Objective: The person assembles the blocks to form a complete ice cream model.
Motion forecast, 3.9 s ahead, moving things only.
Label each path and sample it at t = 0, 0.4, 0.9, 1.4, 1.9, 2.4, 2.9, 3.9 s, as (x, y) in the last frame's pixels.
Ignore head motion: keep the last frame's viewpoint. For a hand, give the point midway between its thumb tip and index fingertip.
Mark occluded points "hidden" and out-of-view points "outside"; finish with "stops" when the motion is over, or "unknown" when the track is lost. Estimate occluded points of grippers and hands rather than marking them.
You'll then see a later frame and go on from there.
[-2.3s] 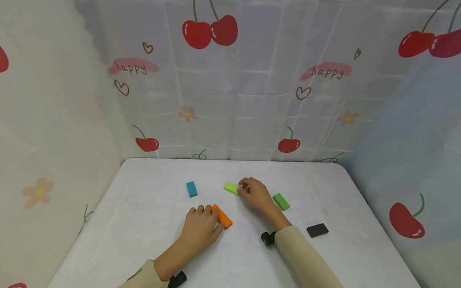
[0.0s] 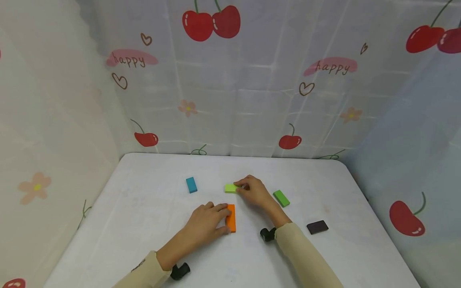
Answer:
light lime green block: (232, 189) (233, 190) (232, 192) (232, 192) (231, 191) (231, 192) (231, 194) (232, 200)
left hand: (232, 222) (232, 224) (233, 223) (231, 200) (230, 189) (230, 190) (230, 193) (230, 199)
right hand: (238, 187) (238, 189) (238, 190) (237, 190) (238, 190) (237, 190) (238, 193) (238, 199)

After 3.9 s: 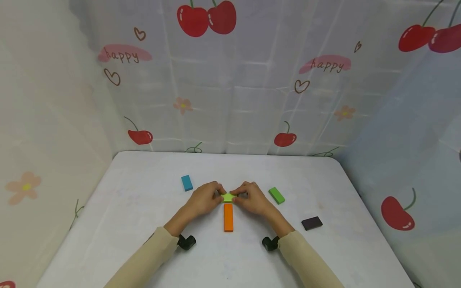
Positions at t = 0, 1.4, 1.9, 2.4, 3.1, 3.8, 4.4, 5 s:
green block: (277, 195) (277, 195) (277, 195) (277, 195) (277, 195) (276, 195) (273, 191) (267, 187)
left hand: (226, 197) (226, 200) (226, 201) (233, 217) stops
right hand: (234, 197) (233, 199) (233, 199) (248, 192) (283, 194) (282, 197) (278, 193) (272, 187)

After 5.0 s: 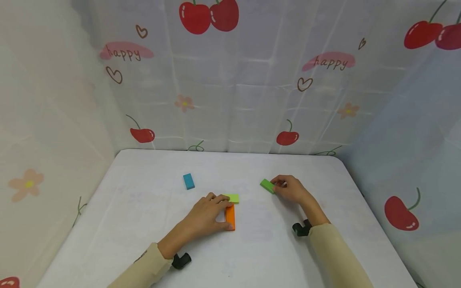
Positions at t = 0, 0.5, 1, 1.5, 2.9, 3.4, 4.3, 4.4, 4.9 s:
green block: (269, 186) (263, 182) (258, 179) (251, 178) (231, 176) (229, 175) (228, 182) (228, 182) (229, 186)
right hand: (274, 185) (268, 181) (263, 177) (257, 176) (236, 173) (234, 173) (233, 179) (234, 179) (234, 183)

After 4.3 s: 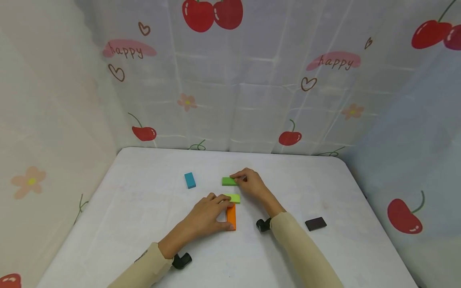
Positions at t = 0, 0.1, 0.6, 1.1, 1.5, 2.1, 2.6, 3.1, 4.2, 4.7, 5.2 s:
dark brown block: (316, 224) (316, 224) (316, 224) (316, 224) (316, 224) (316, 224) (316, 224) (316, 224) (313, 222) (304, 217) (293, 207)
right hand: (235, 178) (235, 179) (236, 183) (236, 186) (236, 188) (237, 188) (249, 194) (304, 207) (316, 219) (307, 214) (296, 204)

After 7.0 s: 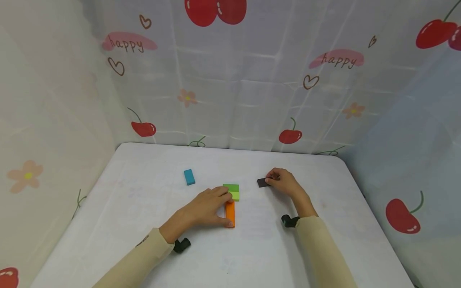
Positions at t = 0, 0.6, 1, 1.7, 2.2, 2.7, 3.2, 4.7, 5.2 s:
dark brown block: (265, 182) (258, 177) (256, 175) (248, 173) (238, 172) (230, 173) (228, 174) (228, 180) (228, 180)
right hand: (269, 179) (262, 173) (260, 172) (252, 170) (243, 170) (233, 171) (232, 172) (233, 179) (234, 179)

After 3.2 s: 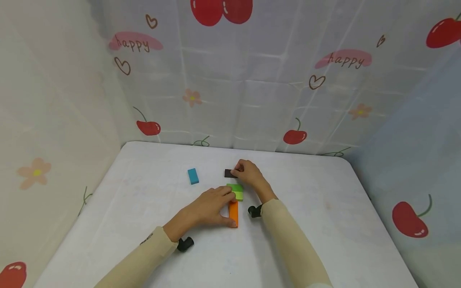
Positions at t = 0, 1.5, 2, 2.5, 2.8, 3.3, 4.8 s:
left hand: (237, 215) (237, 214) (237, 214) (237, 214) (238, 214) (237, 213) (196, 173)
right hand: (236, 172) (237, 179) (237, 179) (237, 178) (239, 180) (239, 195) (237, 202)

